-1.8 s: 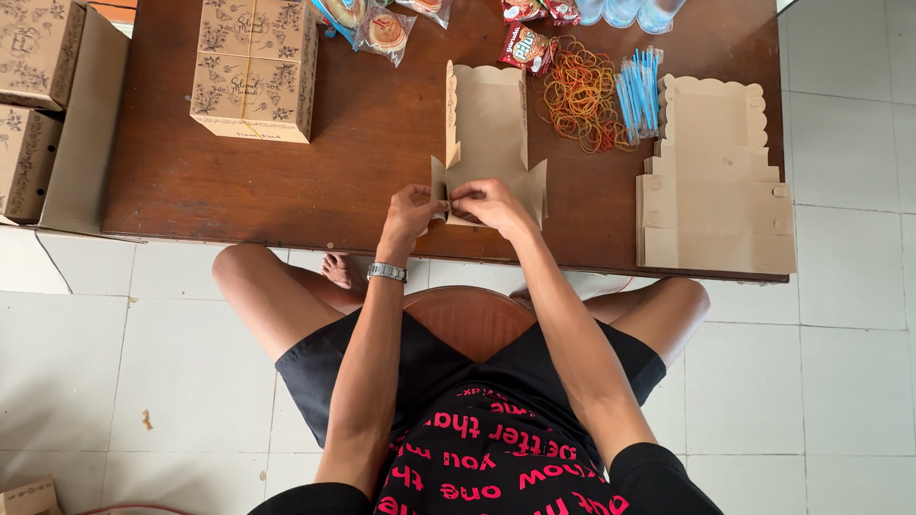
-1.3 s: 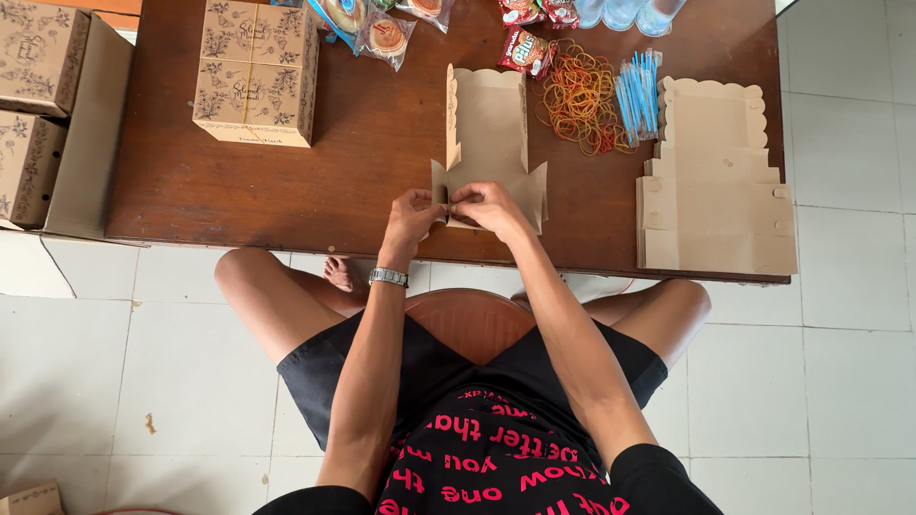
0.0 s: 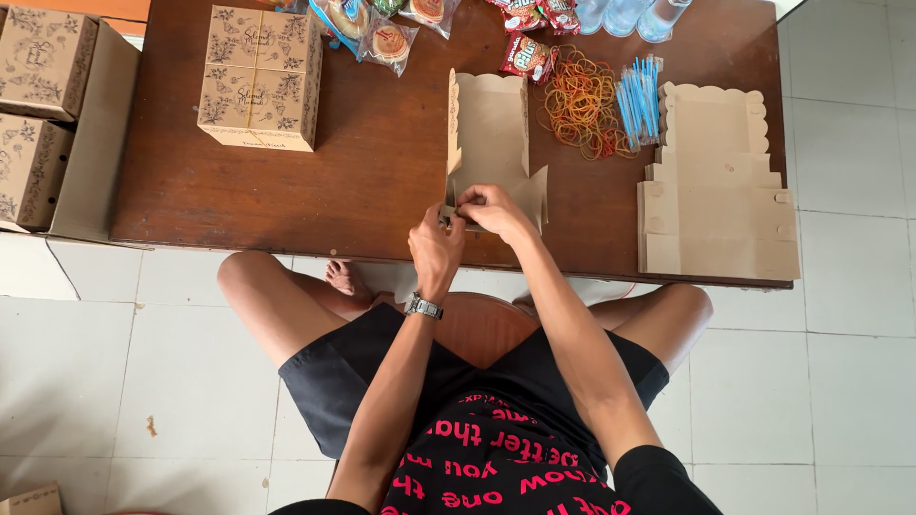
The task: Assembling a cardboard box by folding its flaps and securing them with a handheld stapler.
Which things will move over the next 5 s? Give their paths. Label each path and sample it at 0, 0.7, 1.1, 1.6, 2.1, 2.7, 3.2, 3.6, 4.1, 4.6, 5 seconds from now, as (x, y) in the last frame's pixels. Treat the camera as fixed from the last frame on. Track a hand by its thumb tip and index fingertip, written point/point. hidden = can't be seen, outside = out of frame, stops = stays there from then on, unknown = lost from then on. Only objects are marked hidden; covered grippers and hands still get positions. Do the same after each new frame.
left hand: (451, 217)/(446, 206) (449, 218)/(447, 207) (447, 215)/(444, 206) (450, 215)/(444, 201) (454, 223)/(444, 201) (449, 218)/(443, 202) (508, 214)/(502, 209) (529, 218)/(532, 210) (520, 213)/(527, 198) (534, 215)/(532, 199) (535, 216)/(530, 200)
right hand: (455, 210)/(455, 205) (459, 208)/(453, 203) (458, 208)/(453, 205) (452, 210)/(446, 201) (452, 213)/(446, 202) (455, 206)/(448, 206) (557, 192)/(560, 187) (545, 215)/(544, 215) (544, 211)/(538, 218) (532, 218)/(531, 219) (531, 217)/(533, 219)

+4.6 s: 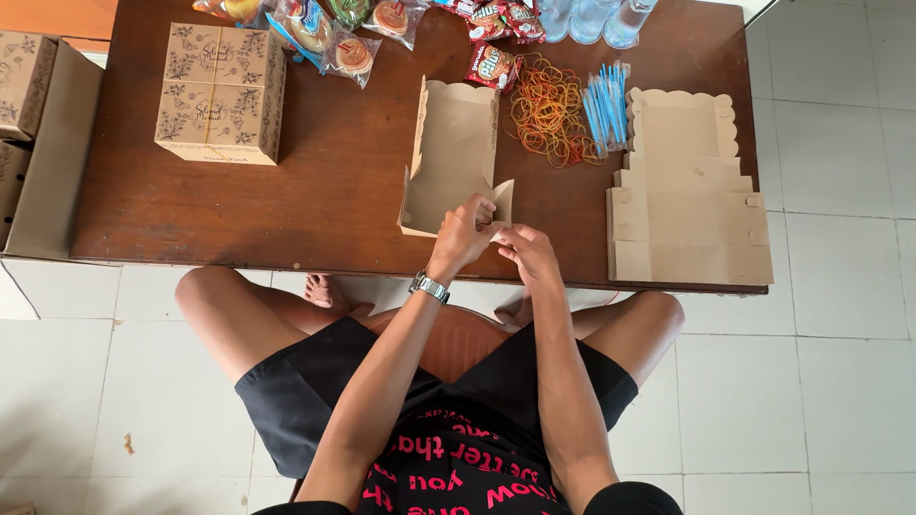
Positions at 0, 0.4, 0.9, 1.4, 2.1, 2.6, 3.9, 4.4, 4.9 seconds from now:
right hand: (496, 230)/(498, 231) (496, 229)/(499, 231) (494, 227)/(497, 230) (498, 224)/(502, 227) (498, 225)/(499, 225) (499, 223)/(500, 223) (500, 225)/(499, 225) (507, 211)/(497, 223) (497, 216)/(500, 220)

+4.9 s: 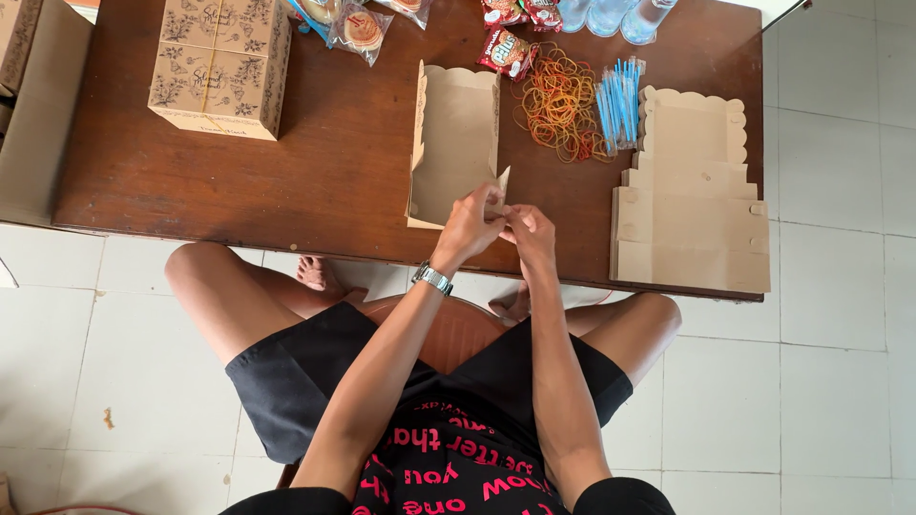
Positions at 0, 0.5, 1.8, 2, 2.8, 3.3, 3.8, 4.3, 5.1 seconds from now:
left hand: (500, 222)/(502, 197) (418, 183)/(393, 139) (439, 166)/(406, 148) (423, 175)/(412, 168) (412, 182)/(410, 187) (411, 185)/(411, 186) (404, 185)/(407, 183) (397, 185)/(404, 186) (413, 182)/(412, 190)
right hand: (502, 207)/(504, 211) (497, 191)/(522, 169) (471, 172)/(510, 149) (492, 177)/(504, 163) (495, 164)/(512, 154) (404, 168)/(414, 170) (406, 174)/(409, 175) (417, 175)/(418, 174) (411, 177)/(411, 178)

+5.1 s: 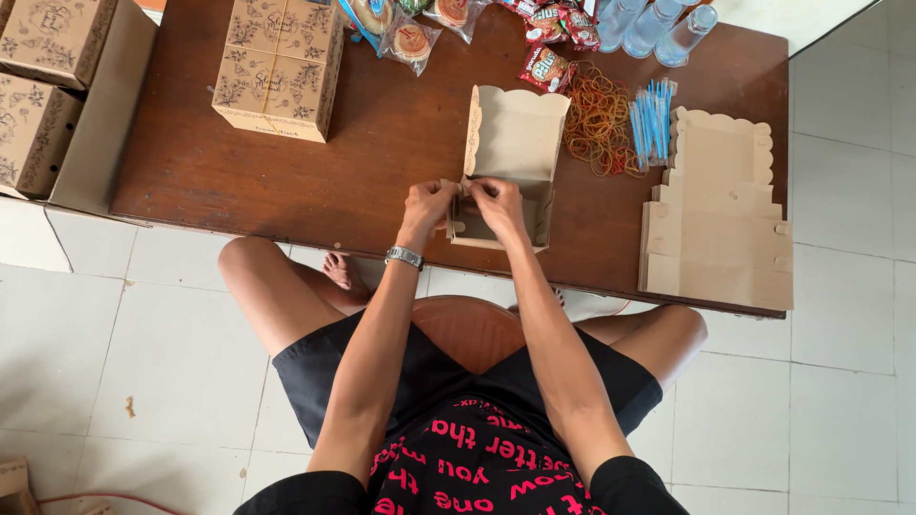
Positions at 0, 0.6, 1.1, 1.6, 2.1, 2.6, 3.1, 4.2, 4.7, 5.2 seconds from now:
left hand: (460, 189)/(455, 196) (461, 192)/(456, 197) (459, 195)/(454, 197) (463, 200)/(454, 180) (463, 207)/(458, 180) (465, 212)/(458, 178) (468, 214)/(462, 176) (551, 200)/(548, 194) (549, 205)/(550, 198) (542, 205)/(546, 201)
right hand: (460, 185)/(459, 185) (460, 187)/(463, 186) (461, 192)/(462, 191) (472, 188)/(468, 187) (463, 188)/(461, 187) (463, 187)/(468, 183) (472, 197)/(463, 202) (564, 206)/(558, 205) stops

